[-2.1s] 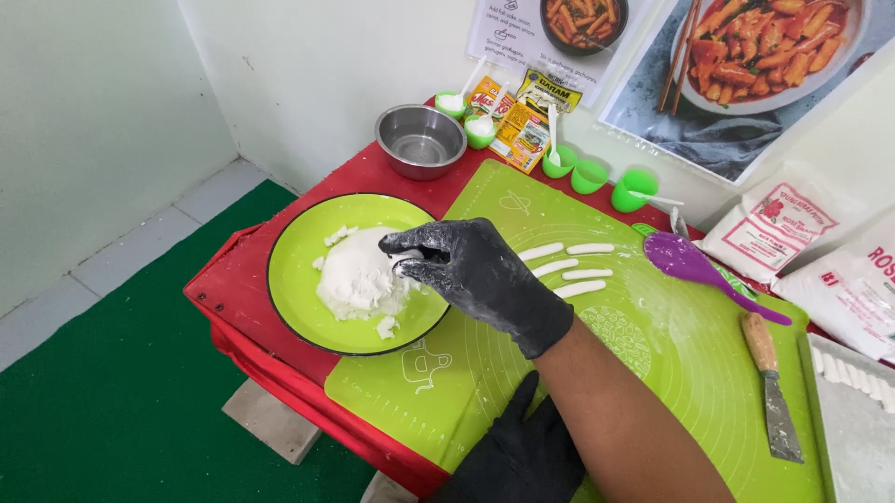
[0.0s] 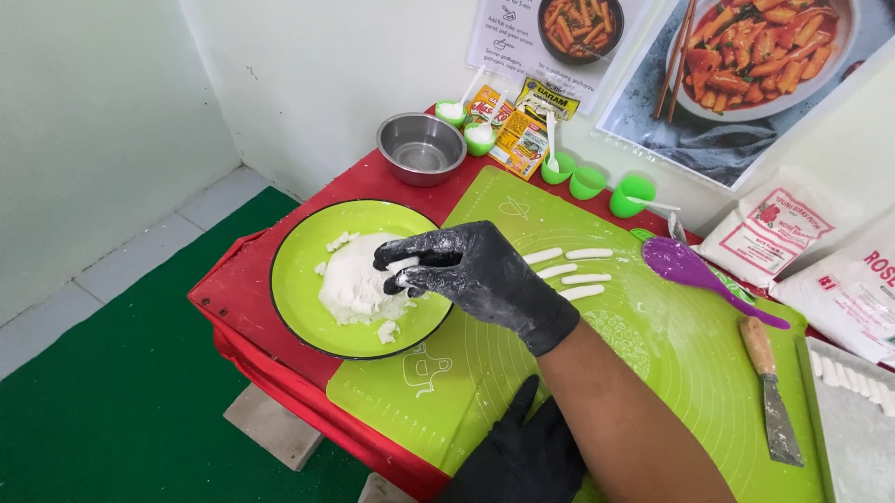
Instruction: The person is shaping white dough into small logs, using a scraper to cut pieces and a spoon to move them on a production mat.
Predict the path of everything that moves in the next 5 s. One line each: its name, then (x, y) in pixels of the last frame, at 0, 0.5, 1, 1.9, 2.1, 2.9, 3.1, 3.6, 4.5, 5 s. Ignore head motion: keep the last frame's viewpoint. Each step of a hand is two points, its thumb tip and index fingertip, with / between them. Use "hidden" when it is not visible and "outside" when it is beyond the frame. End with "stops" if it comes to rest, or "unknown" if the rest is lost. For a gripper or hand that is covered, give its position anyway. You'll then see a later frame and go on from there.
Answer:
small piece of white dough: (401, 264) (405, 253) (539, 166) (731, 424) (744, 432) (728, 429) (731, 429) (729, 429) (729, 429) (711, 430)
right hand: (391, 278)/(379, 254) (402, 257)/(386, 238) (522, 171)/(512, 124) (725, 450)/(710, 414) (729, 449)/(723, 420) (710, 439)/(704, 408) (720, 445)/(708, 416) (748, 427)/(719, 410) (839, 439)/(734, 376) (708, 459)/(691, 413)

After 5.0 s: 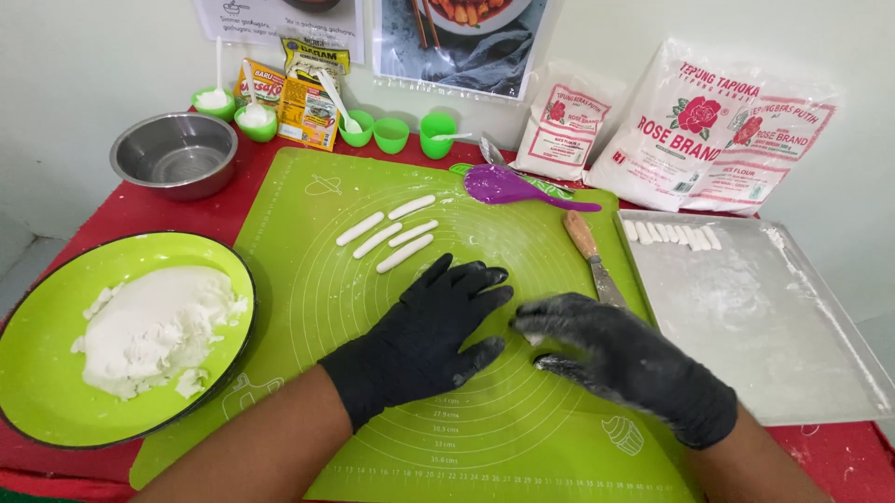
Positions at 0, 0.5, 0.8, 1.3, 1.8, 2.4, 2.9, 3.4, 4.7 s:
small piece of white dough: (534, 335) (544, 321) (546, 311) (555, 304) (535, 308) (530, 323) (543, 314) stops
left hand: (501, 346)/(512, 298) (493, 376)/(507, 313) stops
right hand: (537, 363)/(515, 327) (541, 332)/(530, 307) (537, 325)/(535, 301) (544, 307)/(528, 284) (530, 324)/(526, 304) (556, 344)/(533, 330) (546, 325)/(534, 305) (549, 340)/(532, 317) (547, 323)/(532, 305)

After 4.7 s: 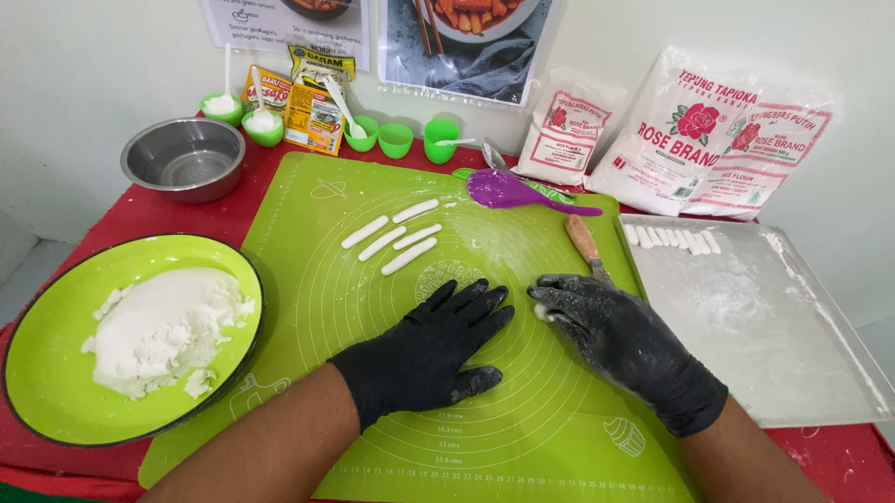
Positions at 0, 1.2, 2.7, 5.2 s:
small piece of white dough: (544, 312) (538, 313) (554, 341) (554, 341)
purple plastic rice spoon: (517, 194) (517, 194) (516, 191) (262, 199)
left hand: (497, 379)/(510, 313) (518, 473)/(517, 380) (515, 443)/(491, 350) unknown
right hand: (549, 325)/(535, 307) (545, 350)/(528, 299) (539, 205)/(533, 184) (285, 172)/(264, 158)

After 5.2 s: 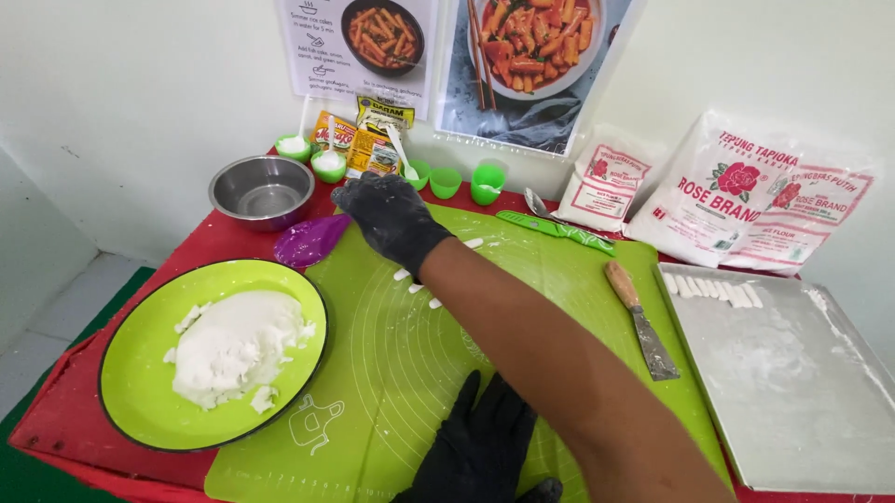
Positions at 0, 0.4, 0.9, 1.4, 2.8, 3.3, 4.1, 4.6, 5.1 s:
small piece of white dough: (599, 384) (599, 384) (599, 382) (599, 380) (567, 320) hidden hidden hidden (605, 376)
metal scraper with wooden handle: (636, 313) (636, 313) (636, 313) (636, 313) (670, 342) (663, 312) stops
right hand: (348, 208)/(332, 196) (525, 241)/(516, 223) (638, 440)/(597, 399) (596, 405)/(594, 363) (646, 285)/(645, 285) (569, 390)/(551, 333) (513, 313)/(511, 250) (517, 275)/(525, 214) (629, 430)/(610, 372)

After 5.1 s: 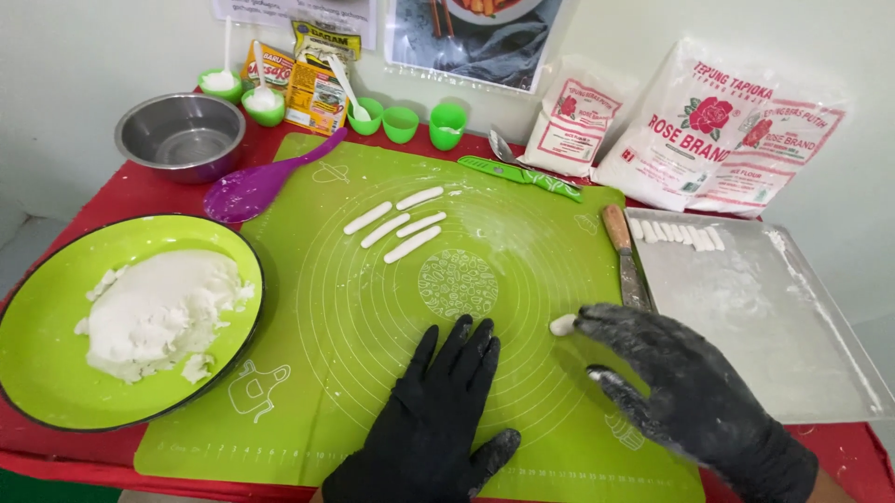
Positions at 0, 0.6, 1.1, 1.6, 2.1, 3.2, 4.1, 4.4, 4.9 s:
small piece of white dough: (564, 324) hidden hidden (550, 326) (553, 325) (553, 325) (496, 266) (518, 296) (552, 346)
left hand: (516, 435)/(499, 342) (516, 436)/(496, 342) (517, 437)/(497, 343) (517, 439)/(500, 345) (519, 438)/(502, 344) (519, 437)/(499, 341) (516, 435)/(488, 338) (518, 436)/(487, 335) (519, 436)/(484, 331)
right hand: (586, 376)/(568, 320) (460, 255)/(456, 191) (480, 208)/(479, 175) (574, 398)/(556, 331) (695, 417)/(708, 399) (656, 390)/(667, 344) (474, 184)/(475, 114) (488, 330)/(477, 259) (562, 417)/(555, 324)

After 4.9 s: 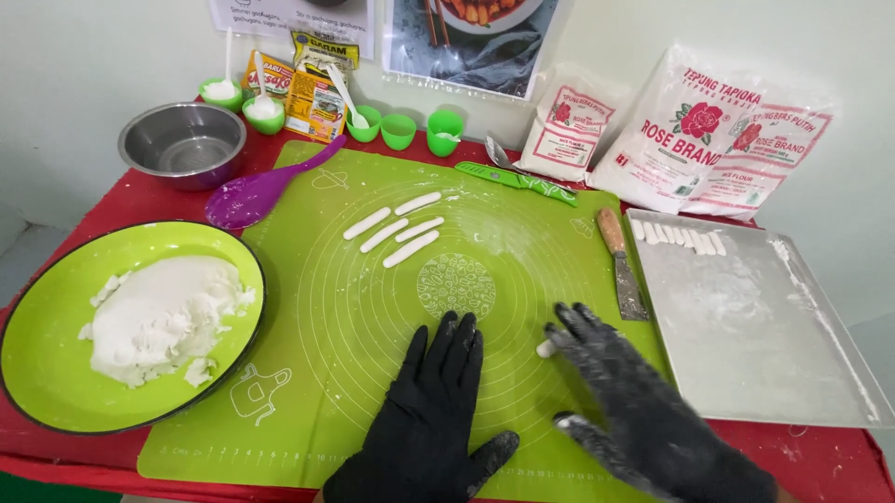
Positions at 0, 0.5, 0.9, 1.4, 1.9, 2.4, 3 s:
small piece of white dough: (548, 348) (544, 341) (541, 335) (538, 328) (509, 294) (482, 262) (488, 257)
right hand: (559, 418)/(551, 326) (452, 257)/(445, 188) (456, 220)/(449, 159) (549, 408)/(537, 344) (478, 330)/(477, 255) (433, 198)/(420, 133) (443, 137)/(448, 117)

